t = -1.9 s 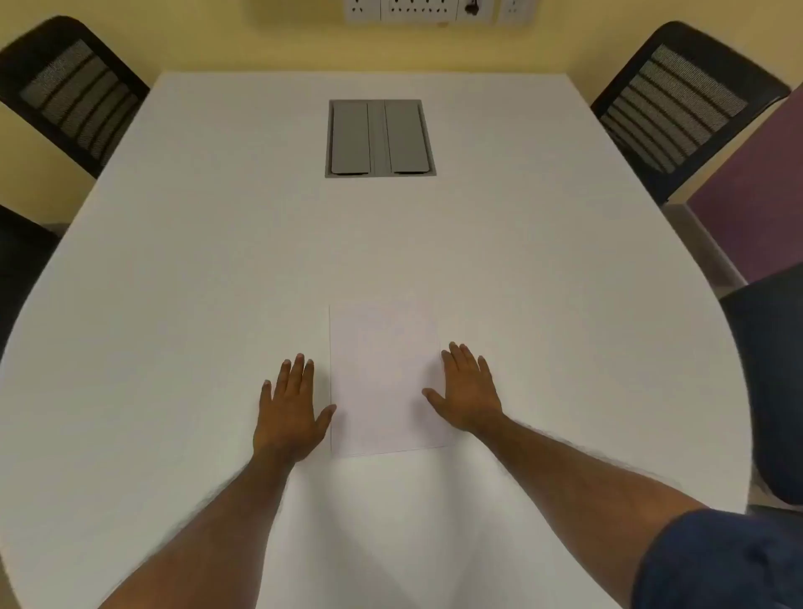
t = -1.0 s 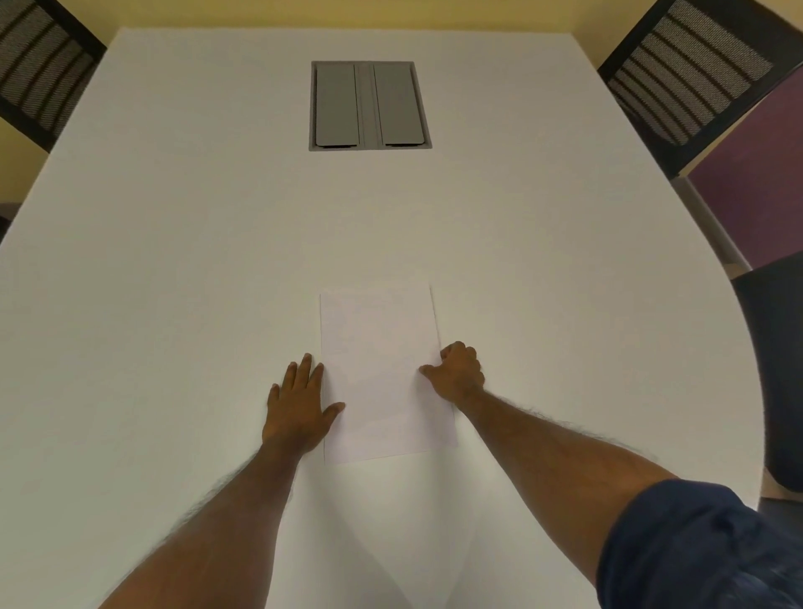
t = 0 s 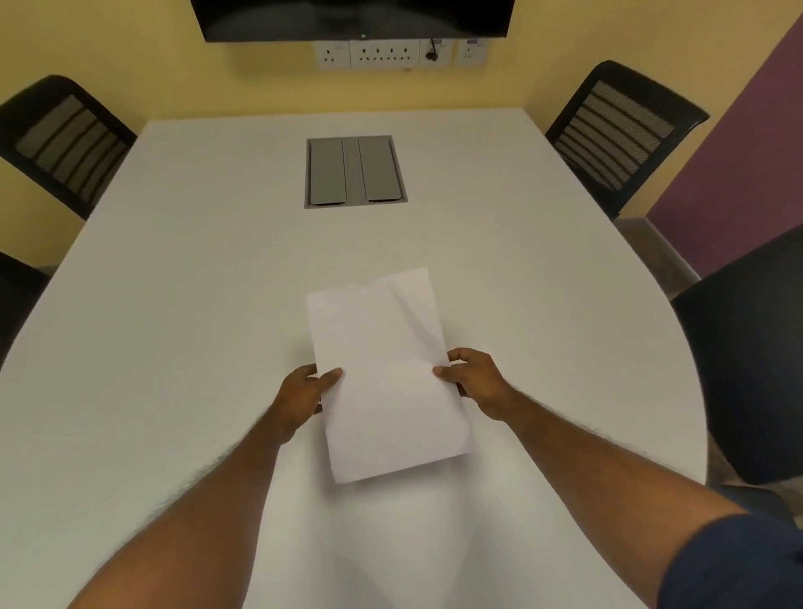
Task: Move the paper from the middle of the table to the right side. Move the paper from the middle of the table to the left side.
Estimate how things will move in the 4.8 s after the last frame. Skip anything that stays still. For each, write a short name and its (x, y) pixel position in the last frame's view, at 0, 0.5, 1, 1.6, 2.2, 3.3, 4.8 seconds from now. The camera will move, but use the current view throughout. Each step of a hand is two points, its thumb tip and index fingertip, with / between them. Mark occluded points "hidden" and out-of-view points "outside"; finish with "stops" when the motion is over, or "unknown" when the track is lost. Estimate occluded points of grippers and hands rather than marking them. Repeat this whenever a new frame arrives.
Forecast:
white paper sheet: (386, 373) (462, 363) (522, 349) (584, 389) (586, 366) stops
left hand: (338, 369)/(334, 373) (402, 371)/(401, 389) (479, 371)/(484, 382) (505, 383)/(491, 378) (543, 387)/(530, 387) (551, 399)/(517, 367) (339, 442)/(309, 397)
right hand: (434, 373)/(438, 370) (545, 362)/(527, 373) (594, 382)/(591, 369) (661, 381)/(658, 377) (641, 354)/(644, 336) (624, 374)/(628, 345) (443, 410)/(449, 359)

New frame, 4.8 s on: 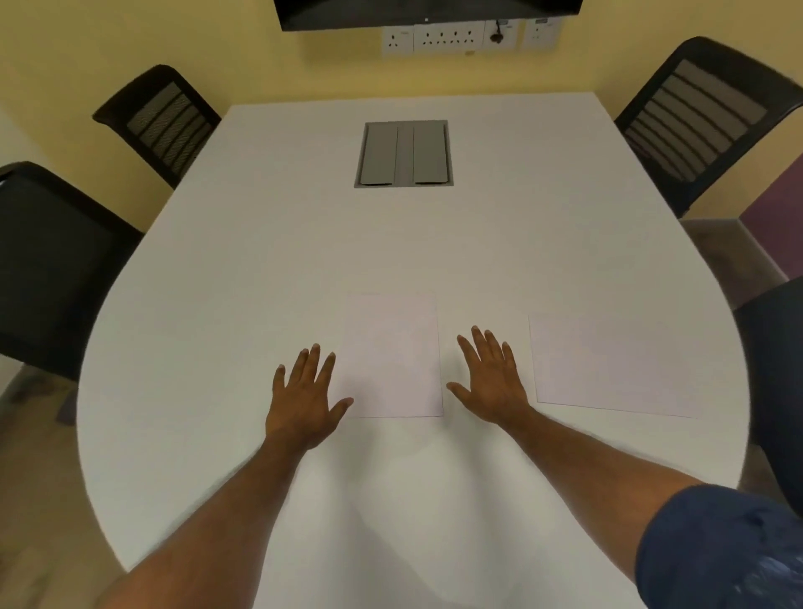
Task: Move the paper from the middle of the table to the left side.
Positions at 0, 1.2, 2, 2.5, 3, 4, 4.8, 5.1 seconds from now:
white paper sheet: (391, 355) (391, 355) (386, 354) (385, 351) (380, 338) (284, 312) (225, 304) (215, 305)
left hand: (348, 393)/(327, 351) (365, 359)/(334, 343) (353, 349)/(342, 343) (344, 347)/(343, 345) (336, 334)/(337, 334) (194, 329)/(202, 335) (152, 320)/(161, 326) (150, 321)/(153, 316)
right hand: (449, 381)/(462, 334) (412, 381)/(429, 349) (410, 382)/(429, 350) (411, 384)/(431, 351) (415, 367)/(443, 339) (329, 324)/(334, 337) (227, 327)/(230, 334) (212, 323)/(216, 329)

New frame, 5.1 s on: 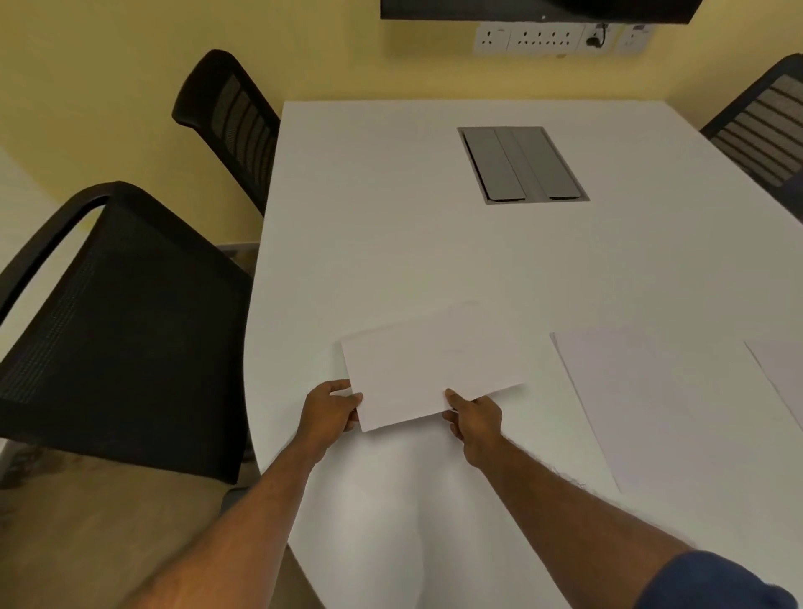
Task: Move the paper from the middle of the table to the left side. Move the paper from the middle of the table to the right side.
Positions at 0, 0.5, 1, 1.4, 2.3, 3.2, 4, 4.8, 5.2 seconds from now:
white paper sheet: (430, 365) (397, 361) (381, 357) stops
white paper sheet: (640, 404) (640, 404) (640, 404) (640, 404) (640, 404) (640, 404) (640, 404) (659, 397) (686, 384)
left hand: (357, 395)/(352, 387) (332, 380)/(325, 373) (339, 382)/(316, 349) (352, 399)/(329, 355) (517, 433)/(475, 371) (610, 426)/(575, 378) stops
right hand: (446, 392)/(455, 399) (441, 388)/(456, 391) (424, 394)/(439, 363) (430, 393)/(449, 357) (619, 457)/(635, 408) (674, 421)/(698, 385) (652, 393)/(670, 377) (697, 380)/(700, 384) (709, 372)/(711, 376)

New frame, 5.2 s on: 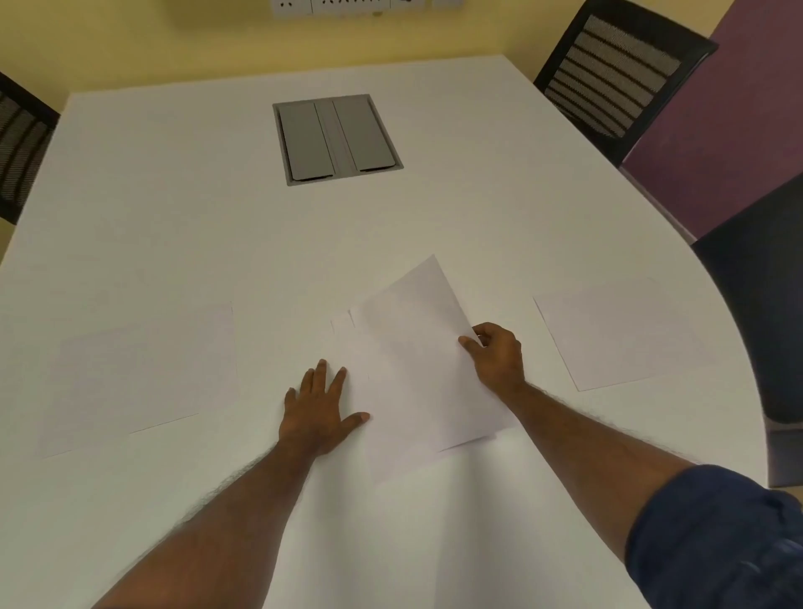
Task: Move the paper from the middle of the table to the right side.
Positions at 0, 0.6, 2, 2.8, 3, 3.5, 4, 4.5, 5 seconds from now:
white paper sheet: (433, 355) (329, 347) outside outside outside outside outside outside (94, 114)
left hand: (365, 411)/(340, 366) (266, 368)/(241, 356) outside outside outside outside outside (14, 63)/(18, 61) (112, 105)/(126, 107)
right hand: (462, 339)/(467, 342) (393, 325)/(395, 324) outside outside outside outside outside (22, 122)/(7, 127) (110, 145)/(114, 149)

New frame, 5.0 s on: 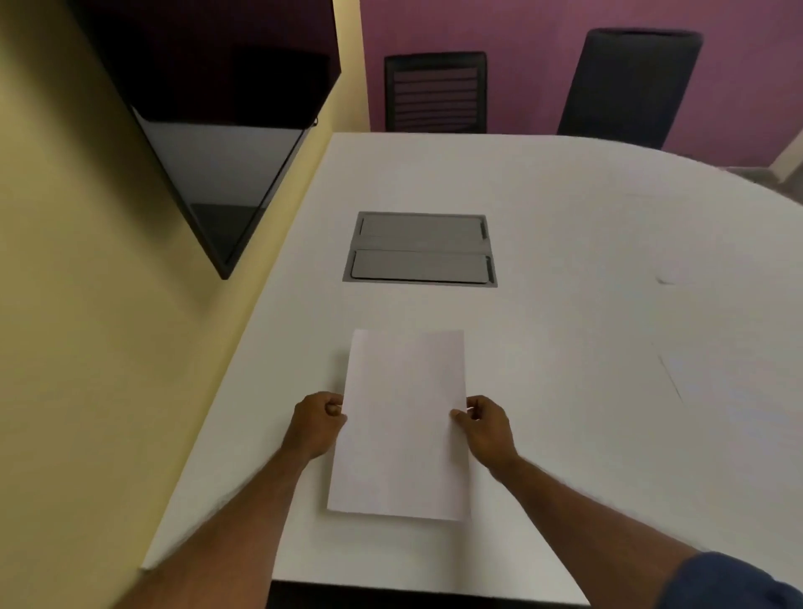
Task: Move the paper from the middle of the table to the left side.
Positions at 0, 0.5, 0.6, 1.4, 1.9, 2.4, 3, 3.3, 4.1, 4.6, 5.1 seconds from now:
left hand: (342, 419)/(346, 405) (352, 421)/(341, 392) (358, 426)/(345, 384) (365, 429)/(348, 388) (412, 408)/(391, 362) (643, 425)/(569, 340) outside outside outside outside outside
right hand: (456, 411)/(458, 412) (444, 411)/(451, 406) (443, 411)/(451, 406) (436, 429)/(459, 395) (504, 404)/(523, 358) (786, 430)/(795, 356) outside outside outside outside outside

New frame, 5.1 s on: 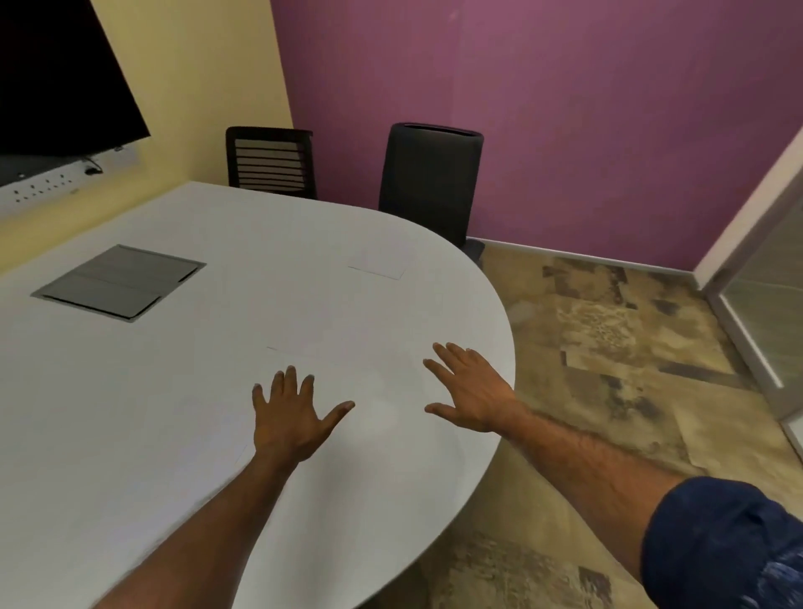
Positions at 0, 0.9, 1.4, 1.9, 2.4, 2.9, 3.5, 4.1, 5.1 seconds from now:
white paper sheet: (329, 326) (329, 326) (329, 326) (329, 326) (329, 326) (334, 327) (337, 310) (379, 261) (483, 166)
left hand: (346, 400)/(308, 374) (345, 341)/(305, 352) (344, 330)/(307, 350) (327, 341)/(293, 357) (316, 341)/(293, 358) (311, 340)/(293, 348) (316, 323)/(308, 318) (345, 271)/(349, 283) (461, 161)/(468, 169)
right hand: (426, 403)/(427, 355) (393, 323)/(380, 298) (363, 323)/(346, 308) (351, 326)/(334, 311) (349, 327)/(334, 312) (349, 327)/(334, 312) (338, 298)/(338, 297) (387, 243)/(398, 248) (491, 151)/(495, 160)

